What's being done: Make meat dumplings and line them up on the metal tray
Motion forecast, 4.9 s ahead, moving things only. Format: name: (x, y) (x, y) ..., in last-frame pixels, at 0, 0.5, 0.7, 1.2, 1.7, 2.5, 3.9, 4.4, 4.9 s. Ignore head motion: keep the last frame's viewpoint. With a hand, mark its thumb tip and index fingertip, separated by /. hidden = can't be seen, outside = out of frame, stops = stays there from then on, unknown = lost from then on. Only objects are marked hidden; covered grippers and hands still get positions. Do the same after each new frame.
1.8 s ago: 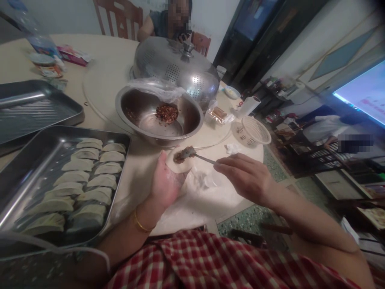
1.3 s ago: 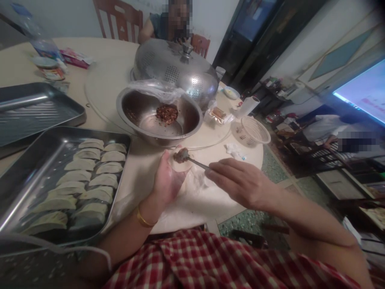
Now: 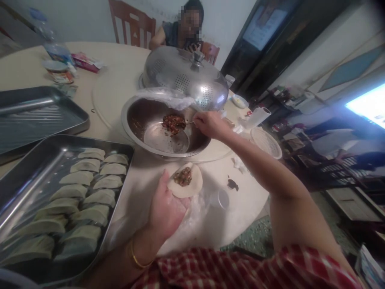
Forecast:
metal spoon: (189, 123) (182, 125) (168, 129) (188, 123) (211, 178) (218, 171) (211, 179) (215, 186) (212, 181)
left hand: (170, 170)/(189, 165) (170, 171)/(189, 166) (171, 170)/(191, 165) (165, 168)/(185, 162) (163, 167)/(186, 160) (167, 165)/(189, 161) (165, 164)/(191, 161) stops
right hand: (197, 120)/(194, 126) (185, 121)/(185, 125) (173, 126)/(174, 128) (203, 119)/(202, 123) (236, 187)/(225, 188) (239, 178)/(235, 177) (234, 188)/(226, 189) (239, 196)/(230, 198) (234, 193)/(226, 193)

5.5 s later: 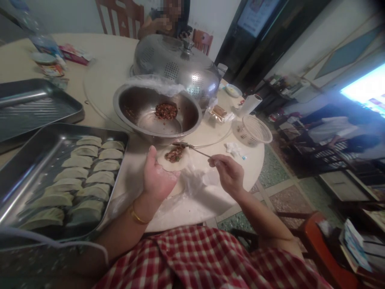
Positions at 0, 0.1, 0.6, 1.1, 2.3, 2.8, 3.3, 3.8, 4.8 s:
metal spoon: (199, 151) (196, 154) (193, 155) (189, 159) (201, 156) (203, 158) (215, 148) (205, 154) (173, 105)
left hand: (153, 145)/(175, 139) (153, 145)/(175, 139) (153, 146)/(176, 140) (153, 146)/(175, 138) (170, 154)/(176, 144) (168, 156)/(176, 140) (156, 146)/(172, 140) (159, 146)/(176, 142) (161, 150)/(178, 146)
right hand: (216, 162)/(210, 160) (212, 164)/(207, 162) (211, 165)/(206, 164) (208, 169)/(201, 170) (217, 169)/(212, 166) (220, 168)/(216, 166) (234, 154)/(230, 152) (219, 156)/(218, 159) (177, 95)/(176, 102)

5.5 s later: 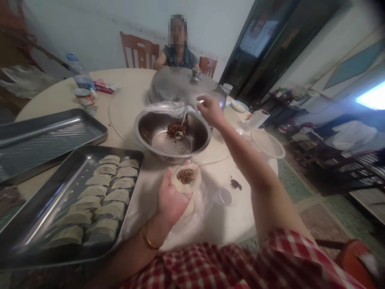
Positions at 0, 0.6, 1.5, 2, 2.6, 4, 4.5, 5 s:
dumpling wrapper with meat filling: (186, 177) (192, 202) (207, 208) (200, 203) (203, 204) (199, 206) (197, 202) (193, 204)
left hand: (172, 167)/(188, 161) (176, 189)/(196, 181) (191, 191)/(210, 185) (182, 189)/(204, 182) (185, 189)/(205, 184) (174, 190)/(203, 187) (171, 187)/(199, 184) (168, 189)/(196, 185)
right hand: (199, 106)/(196, 101) (244, 200)/(237, 194) (220, 221)/(214, 198) (211, 246)/(206, 217) (226, 193)/(220, 191) (194, 266)/(189, 222) (210, 264)/(201, 227) (217, 244)/(198, 226)

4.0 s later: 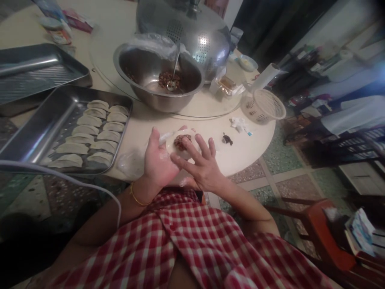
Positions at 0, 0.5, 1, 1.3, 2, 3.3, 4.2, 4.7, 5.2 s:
dumpling wrapper with meat filling: (182, 144) (180, 141) (176, 141) (178, 144) (187, 154) (189, 164) (193, 164) (198, 163) (198, 162)
left hand: (157, 127)/(186, 127) (153, 124)/(183, 125) (151, 126)/(180, 124) (153, 127)/(181, 127) (176, 136)/(198, 137) (199, 163)/(199, 163) (194, 157)/(200, 158) (193, 162)/(197, 150) (198, 164)/(199, 154)
right hand: (173, 185)/(171, 155) (185, 181)/(182, 159) (194, 170)/(180, 160) (193, 169)/(178, 156) (199, 165)/(193, 166) (192, 171)/(191, 170) (196, 168)/(195, 167) (196, 167)/(199, 158) (193, 171)/(193, 174)

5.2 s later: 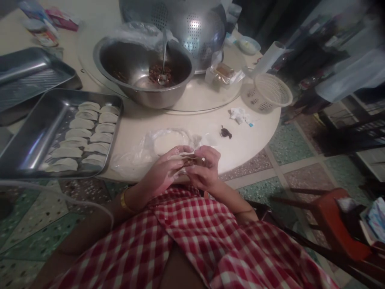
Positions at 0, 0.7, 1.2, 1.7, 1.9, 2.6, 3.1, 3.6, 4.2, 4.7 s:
dumpling wrapper with meat filling: (189, 161) (188, 156) (184, 153) (181, 152) (178, 153) (169, 154) (169, 156) (167, 153) stops
left hand: (188, 163)/(190, 152) (189, 156)/(190, 152) (182, 151)/(185, 135) (179, 150)/(182, 145) (174, 151)/(174, 150) (165, 153)/(167, 155) (163, 151)/(163, 153) (159, 152)/(162, 153) (157, 154)/(159, 156) (154, 152)/(157, 155)
right hand: (185, 170)/(184, 173) (188, 160)/(188, 160) (183, 158)/(181, 147) (187, 150)/(184, 151) (184, 149)/(181, 150) (175, 148)/(169, 152) (167, 156)/(165, 154) (170, 152)/(169, 151) stops

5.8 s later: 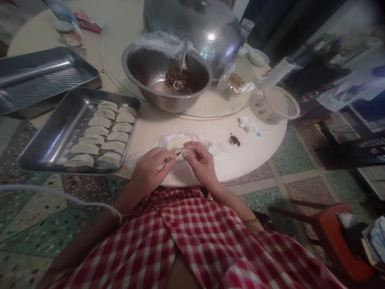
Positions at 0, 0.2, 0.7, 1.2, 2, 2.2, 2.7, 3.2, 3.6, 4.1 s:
dumpling wrapper with meat filling: (181, 155) (179, 156) (177, 156) (177, 153) (176, 158) (177, 160) (179, 162) (180, 161) (178, 160) (177, 162)
left hand: (173, 159)/(175, 162) (172, 157)/(175, 159) (173, 158)/(174, 153) (172, 155)/(173, 153) (171, 157)/(172, 157) (172, 159)/(173, 160) (172, 160)/(170, 156) (170, 161)/(170, 157) (166, 159)/(167, 160) (168, 160)/(167, 164)
right hand: (184, 152)/(183, 153) (182, 154)/(180, 155) (180, 158)/(177, 158) (180, 152)/(179, 151) (176, 160)/(173, 153) (180, 155)/(175, 153) (191, 138)/(173, 151) (190, 143)/(175, 150) (180, 159)/(176, 153) (174, 160)/(172, 159)

